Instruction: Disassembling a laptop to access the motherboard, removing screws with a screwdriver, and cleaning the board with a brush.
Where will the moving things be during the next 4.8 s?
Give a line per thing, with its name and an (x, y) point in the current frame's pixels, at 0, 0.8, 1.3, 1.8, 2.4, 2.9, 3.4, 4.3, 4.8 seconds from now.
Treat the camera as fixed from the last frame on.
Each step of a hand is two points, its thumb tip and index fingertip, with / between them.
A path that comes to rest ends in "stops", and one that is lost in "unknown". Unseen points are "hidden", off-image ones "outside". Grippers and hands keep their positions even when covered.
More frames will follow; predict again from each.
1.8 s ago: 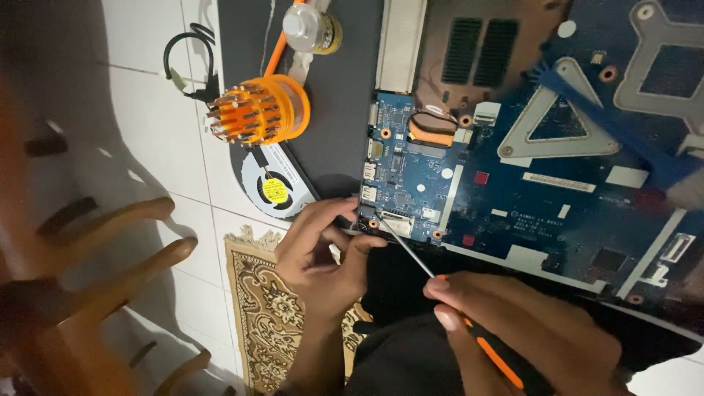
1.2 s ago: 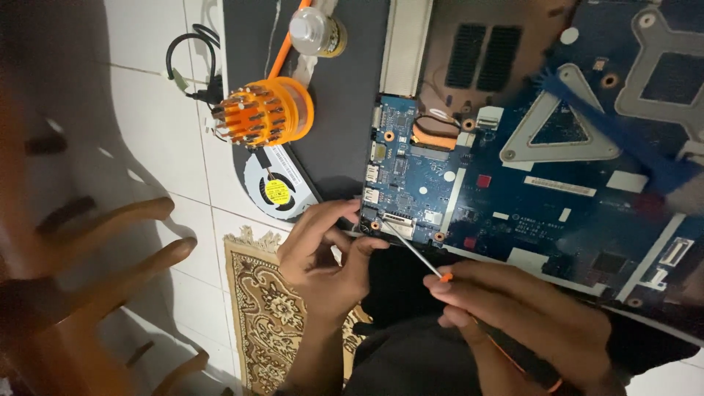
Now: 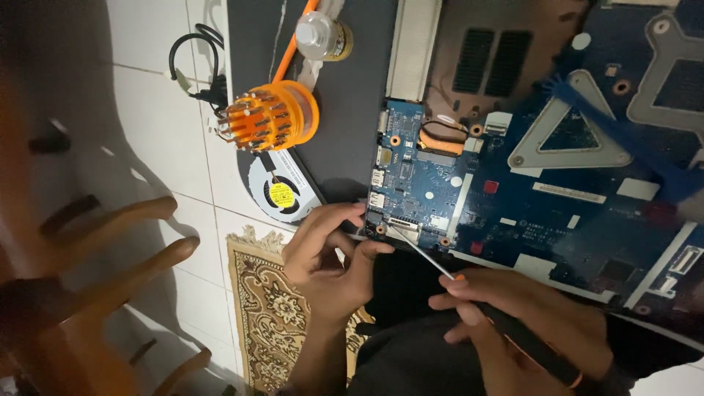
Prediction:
orange and black screwdriver: (482, 306) (508, 316) (618, 319) (599, 317) (593, 318) (590, 316) (586, 312) (627, 339) (610, 351)
left hand: (381, 238)/(364, 209) (389, 235)/(371, 210) (385, 231)/(384, 205) (374, 229)/(387, 201) (374, 230)/(384, 206) (382, 231)/(362, 216) (393, 233)/(368, 211) (381, 238)/(368, 210) (385, 234)/(375, 207)
right hand: (452, 307)/(458, 286) (470, 314)/(469, 276) (598, 289)/(551, 286) (578, 288)/(539, 289) (587, 310)/(552, 306) (564, 289)/(539, 311) (565, 286)/(535, 304) (588, 339)/(608, 327) (577, 354)/(590, 342)

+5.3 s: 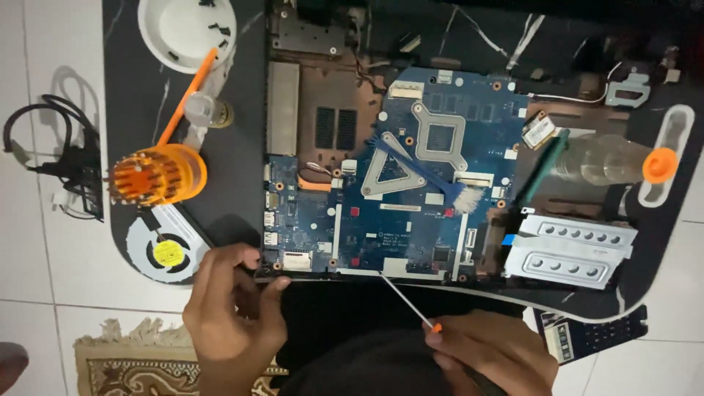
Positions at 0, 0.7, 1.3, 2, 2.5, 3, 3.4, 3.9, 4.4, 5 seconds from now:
orange and black screwdriver: (451, 343) (490, 361) (536, 367) (432, 299) (547, 315) (550, 344) (522, 264) (515, 255) (515, 257) (529, 263)
left hand: (275, 285)/(256, 258) (271, 280)/(254, 257) (275, 290)/(268, 261) (263, 278)/(272, 261) (265, 271)/(267, 263) (254, 293)/(261, 291) (278, 302)/(246, 271) (279, 287)/(248, 273) (278, 285)/(249, 269) (278, 283)/(247, 266)
right hand: (432, 352)/(433, 341) (472, 376)/(481, 356) (526, 372)/(520, 346) (404, 298)/(406, 284) (566, 336)/(553, 311) (562, 334)/(549, 329) (504, 275)/(507, 262) (480, 260)/(497, 260) (480, 269)/(500, 259) (490, 274)/(499, 254)

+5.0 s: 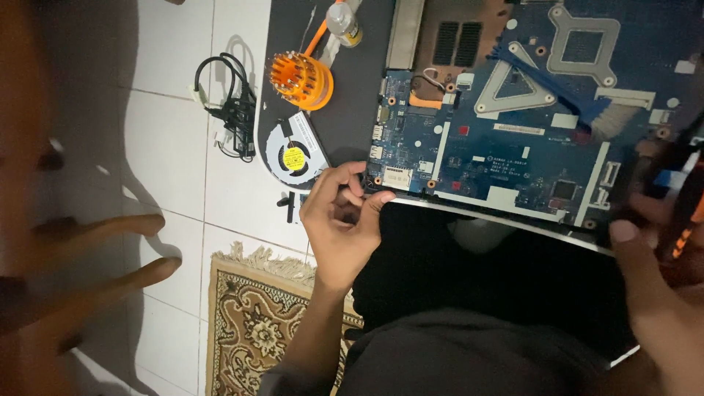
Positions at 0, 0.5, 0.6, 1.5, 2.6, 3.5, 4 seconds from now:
orange and black screwdriver: (689, 220) (650, 222) (672, 216) (654, 217) (653, 239) (640, 256) (638, 249)
opened laptop with blue motherboard: (541, 91) (537, 92) (537, 92) (538, 93) (541, 99) (532, 107) (533, 106)
left hand: (389, 194)/(367, 169) (386, 192)/(367, 167) (387, 190)/(367, 166) (381, 190)/(366, 167) (370, 181)/(366, 167) (367, 183)/(363, 169) (364, 183)/(359, 168)
right hand: (627, 233)/(642, 210) (600, 232)/(622, 217) (602, 233)/(627, 224) (595, 232)/(620, 218) (601, 234)/(603, 233) (599, 241)/(599, 250) (600, 244)/(597, 253)

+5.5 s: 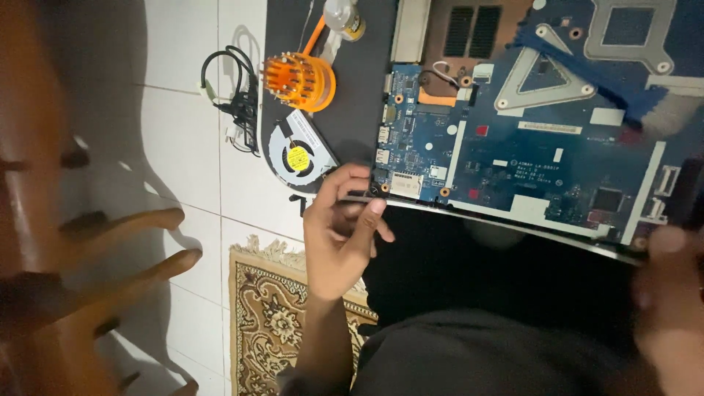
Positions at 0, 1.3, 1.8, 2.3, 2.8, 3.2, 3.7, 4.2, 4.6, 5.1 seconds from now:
opened laptop with blue motherboard: (574, 88) (572, 83) (577, 91) (572, 92) (578, 92) (583, 90) (590, 91) (593, 89) (595, 91) (618, 90)
left hand: (382, 208)/(365, 169) (365, 192)/(376, 162) (382, 186)/(371, 162) (387, 186)/(371, 165) (380, 194)/(372, 181) (385, 195)/(374, 179) (381, 193)/(370, 181) (375, 191)/(372, 181) (384, 199)/(367, 187) (384, 205)/(366, 202)
right hand: (675, 241)/(667, 243) (681, 234)/(669, 236) (682, 236)/(671, 241) (676, 246)/(671, 246) (681, 241)/(679, 248) (680, 237)/(679, 255) (683, 239)/(690, 263) outside/(703, 259) (695, 240)/outside outside

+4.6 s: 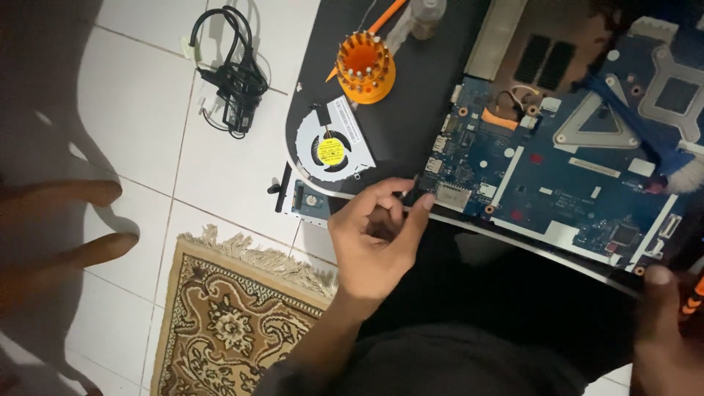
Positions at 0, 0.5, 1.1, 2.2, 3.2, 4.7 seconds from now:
orange and black screwdriver: (694, 299) outside outside (405, 128) (366, 158) (525, 212)
opened laptop with blue motherboard: (618, 132) (622, 135) (631, 140) stops
left hand: (428, 203)/(412, 188) (429, 208)/(412, 204) (439, 229)/(401, 199) (416, 218)/(400, 209) (421, 220)/(408, 211) (426, 214)/(418, 189)
right hand: (659, 270)/(663, 274) (675, 276)/(669, 267) (698, 238)/(638, 240) (403, 166)/(393, 141) (414, 177)/(378, 161) (499, 219)/(478, 206)

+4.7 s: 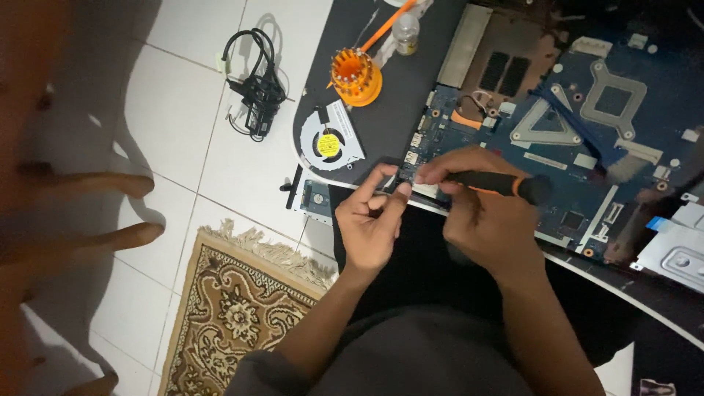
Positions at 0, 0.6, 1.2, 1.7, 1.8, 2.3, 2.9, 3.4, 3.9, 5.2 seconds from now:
orange and black screwdriver: (475, 180) (489, 165) (484, 181) (543, 195) (607, 224) (635, 326) (652, 316) (656, 312) (656, 313) (673, 307)
left hand: (403, 191)/(398, 171) (403, 191)/(397, 170) (397, 191)/(393, 171) (400, 191)/(393, 168) (401, 191)/(397, 167) (405, 177)/(420, 166) (411, 170)/(414, 161) (402, 173)/(408, 160) (400, 174)/(405, 165) (464, 137)/(490, 118)
right hand: (457, 189)/(435, 174) (461, 176)/(448, 163) (458, 183)/(446, 174) (502, 190)/(494, 179) (562, 226)/(541, 210) (660, 314)/(621, 318) (642, 311)/(648, 301) (638, 304)/(636, 293) (634, 307)/(635, 298) (627, 287)/(631, 295)

